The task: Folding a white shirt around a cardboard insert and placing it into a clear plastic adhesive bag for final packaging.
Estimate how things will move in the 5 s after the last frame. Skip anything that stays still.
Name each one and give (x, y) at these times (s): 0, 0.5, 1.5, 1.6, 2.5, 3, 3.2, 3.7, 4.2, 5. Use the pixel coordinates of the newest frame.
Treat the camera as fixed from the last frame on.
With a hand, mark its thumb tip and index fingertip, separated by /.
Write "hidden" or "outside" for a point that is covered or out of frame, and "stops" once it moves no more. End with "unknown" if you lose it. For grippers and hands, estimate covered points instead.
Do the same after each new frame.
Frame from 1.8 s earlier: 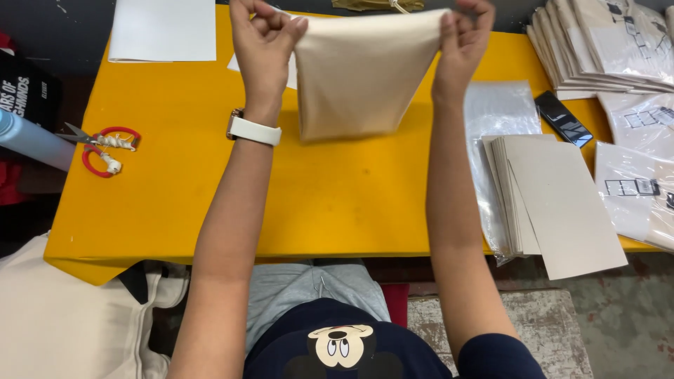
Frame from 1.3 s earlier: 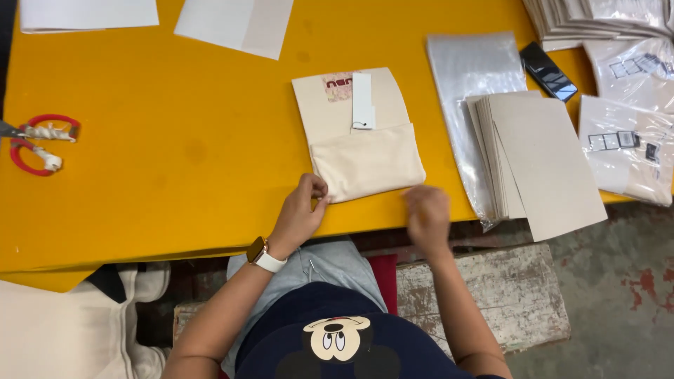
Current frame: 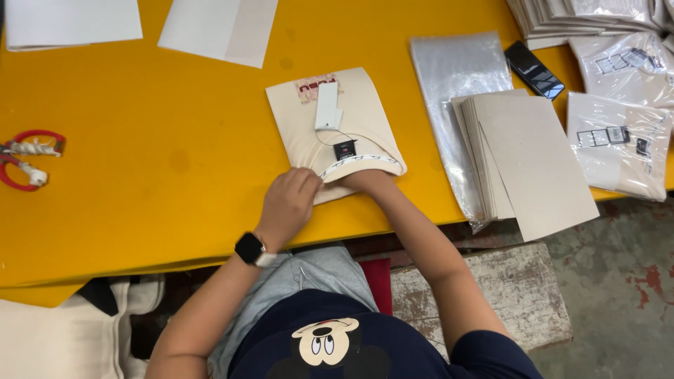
cream folded T-shirt: (334, 132) (334, 129) (332, 131) (333, 130) (356, 140) (366, 136) (363, 136) (384, 147) (363, 153) (337, 126)
white folded paper sheet: (219, 25) (219, 25) (219, 25) (219, 25) (219, 25) (226, 9) (212, 15) (203, 61) (283, 92) (233, 120)
left hand: (318, 182)/(320, 182) (394, 158)/(397, 135) (303, 203)/(306, 203) (306, 202)/(309, 202) (363, 206)/(363, 184) (267, 75)/(277, 55) (244, 63)/(251, 56) (260, 22)/(267, 34) (282, 88)/(282, 67) (259, 126)/(272, 112)
right hand: (321, 175)/(337, 161) (396, 160)/(380, 158) (305, 181)/(312, 178) (308, 183)/(315, 179) (376, 164)/(391, 156) (390, 159)/(404, 141) (389, 158)/(405, 138) (418, 158)/(408, 129) (391, 160)/(402, 144) (367, 134)/(370, 116)

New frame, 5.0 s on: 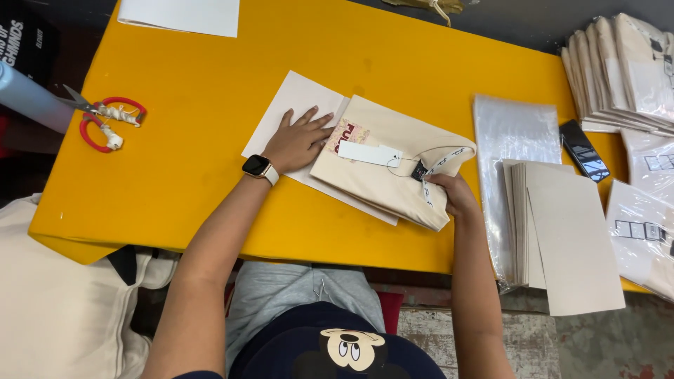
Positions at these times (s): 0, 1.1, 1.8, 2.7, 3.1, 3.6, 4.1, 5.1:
cream folded T-shirt: (392, 160) (379, 164) (386, 168) (384, 172) (381, 174) (383, 174) (367, 185) (378, 172)
white folded paper sheet: (300, 132) (306, 124) (356, 150) (366, 159) (364, 139) (368, 140) (352, 156) (354, 148)
clear plastic adhesive bag: hidden hidden hidden hidden hidden hidden (512, 144) (290, 26)
left hand: (323, 143)/(337, 133) (288, 107)/(245, 85) (374, 201)/(376, 198) (358, 157)/(344, 128) (471, 129)/(469, 122) (472, 88)/(473, 86) (506, 128)/(503, 132) (363, 49)/(339, 34)
right hand: (421, 175)/(425, 158) (380, 170)/(389, 154) (360, 174)/(365, 161) (361, 182)/(369, 157) (368, 172)/(375, 154) (386, 157)/(388, 153) (372, 183)/(373, 158) (358, 170)/(363, 153)

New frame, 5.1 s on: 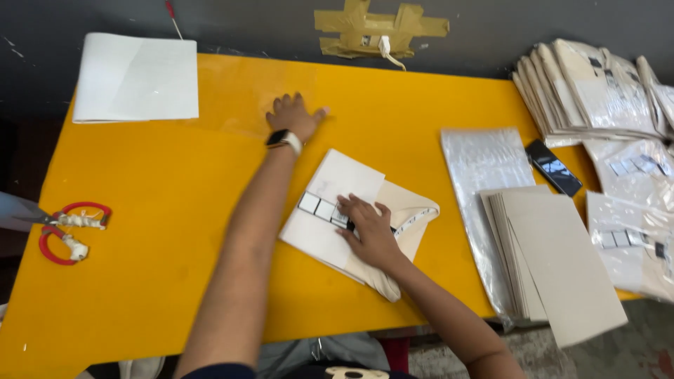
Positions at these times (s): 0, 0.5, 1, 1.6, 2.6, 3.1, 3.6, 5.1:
cream folded T-shirt: (358, 223) (362, 225) (325, 256) (329, 258) (328, 252) stops
white folded paper sheet: (330, 206) (337, 207) (324, 221) (330, 220) (323, 214) stops
clear plastic adhesive bag: (247, 97) (276, 116) (279, 120) (291, 96) (337, 148) (357, 106) (347, 131) (322, 129)
left hand: (323, 108)/(297, 96) (272, 177)/(288, 153) (273, 175)/(287, 155) (261, 114)/(261, 115) (273, 175)/(275, 176) (285, 107)/(300, 86) (284, 159)/(293, 162) (289, 176)/(293, 158)
right hand: (336, 231)/(338, 212) (370, 254)/(363, 203) (350, 233)/(351, 209) (346, 106)/(340, 105) (365, 224)/(361, 221) (422, 118)/(417, 114) (375, 193)/(379, 191) (356, 174)/(372, 161)

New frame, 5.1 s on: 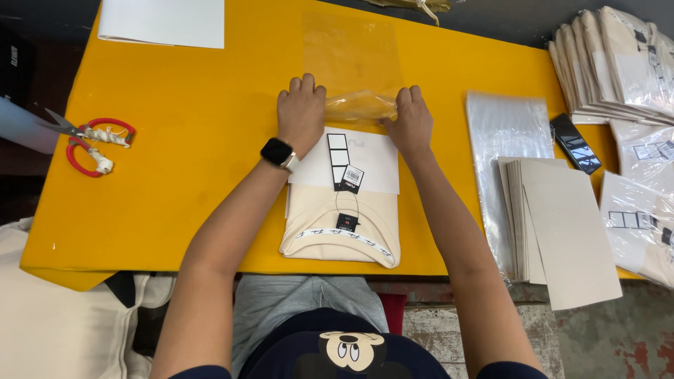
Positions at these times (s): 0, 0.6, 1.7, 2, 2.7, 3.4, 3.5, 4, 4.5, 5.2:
cream folded T-shirt: (342, 197) (343, 197) (344, 197) (344, 197) (342, 196) (340, 196) (340, 198) (340, 199) (343, 204) (321, 180)
white folded paper sheet: (345, 160) (343, 160) (348, 160) (348, 160) (338, 159) (335, 159) (334, 162) (332, 162) (338, 170) (309, 150)
clear plastic adhesive bag: (353, 68) (370, 75) (378, 69) (368, 65) (372, 80) (340, 83) (335, 90) (324, 113) (331, 150) (319, 178)
left hand: (314, 115)/(320, 96) (318, 102)/(326, 100) (346, 132)/(354, 109) (340, 98)/(348, 94) (314, 110)/(317, 117) (279, 133)/(282, 137) (278, 140)/(279, 144) (276, 173)/(282, 176) (293, 230)/(296, 228) (305, 277)/(307, 271)
right hand: (381, 122)/(399, 108) (389, 150)/(388, 135) (409, 121)/(408, 116) (390, 117)/(404, 104) (381, 168)/(379, 146) (365, 172)/(360, 151) (366, 172)/(359, 151) (372, 173)/(363, 156) (376, 295)/(385, 215) (371, 225)/(393, 208)

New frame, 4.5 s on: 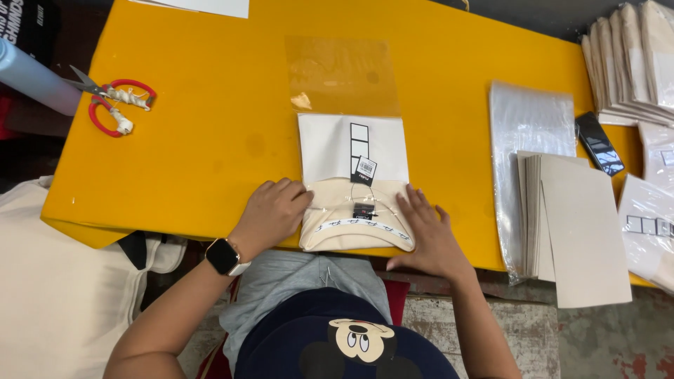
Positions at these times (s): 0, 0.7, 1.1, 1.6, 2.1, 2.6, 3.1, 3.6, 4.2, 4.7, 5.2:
cream folded T-shirt: (355, 184) (335, 157) (335, 155) (334, 167) (329, 168) (329, 130) (330, 136) (353, 208) (330, 179) (317, 136) (304, 141)
white folded paper sheet: (353, 148) (325, 125) (323, 126) (320, 135) (314, 137) (317, 100) (309, 112) (355, 240) (305, 205) (286, 129) (281, 117)
clear plastic adhesive bag: (348, 126) (333, 154) (336, 158) (335, 164) (334, 169) (339, 155) (348, 155) (354, 191) (350, 167) (340, 140) (325, 158)
left hand: (304, 204)/(307, 202) (313, 251)/(315, 245) (393, 247)/(404, 224) (389, 254)/(406, 233) (391, 261)/(409, 242) (397, 275)/(427, 270) (262, 131)/(254, 103) (349, 193)/(341, 158) (353, 177)/(377, 145) (321, 205)/(336, 173) (376, 255)/(378, 250)
right hand: (382, 275)/(396, 197) (381, 206)/(406, 191) (399, 263)/(398, 242) (373, 214)/(360, 194) (365, 199)/(351, 179) (366, 191)/(356, 183) (536, 238)/(514, 218) (408, 183)/(413, 155) (444, 164)/(454, 144) (405, 228)/(402, 202) (410, 261)/(412, 263)

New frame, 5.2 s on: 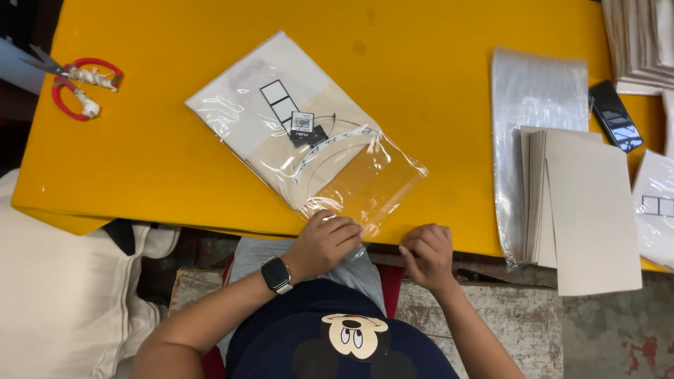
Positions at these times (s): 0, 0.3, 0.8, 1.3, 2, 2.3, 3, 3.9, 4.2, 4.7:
cream folded T-shirt: (286, 121) (288, 123) (290, 128) (293, 128) (293, 132) (295, 131) (307, 145) (330, 201) (327, 203) (327, 190)
white folded paper sheet: (258, 95) (261, 99) (262, 101) (266, 102) (266, 107) (268, 106) (274, 134) (319, 240) (315, 237) (315, 227)
clear plastic adhesive bag: (305, 139) (307, 139) (308, 145) (310, 144) (309, 148) (312, 148) (335, 157) (340, 180) (334, 181) (333, 173)
left hand: (361, 242)/(364, 236) (373, 249)/(379, 240) (283, 163)/(267, 133) (285, 169)/(269, 134) (294, 181)/(270, 136) (296, 185)/(271, 136) (371, 284)/(374, 225) (347, 193)/(347, 147) (289, 128)/(283, 100) (304, 96)/(299, 109)
right hand: (398, 248)/(401, 250) (349, 228)/(338, 209) (326, 199)/(305, 181) (332, 207)/(312, 204) (330, 212)/(323, 175) (346, 222)/(341, 178) (451, 200)/(450, 192) (350, 178)/(357, 147) (408, 168)/(421, 149) (406, 131)/(406, 134)

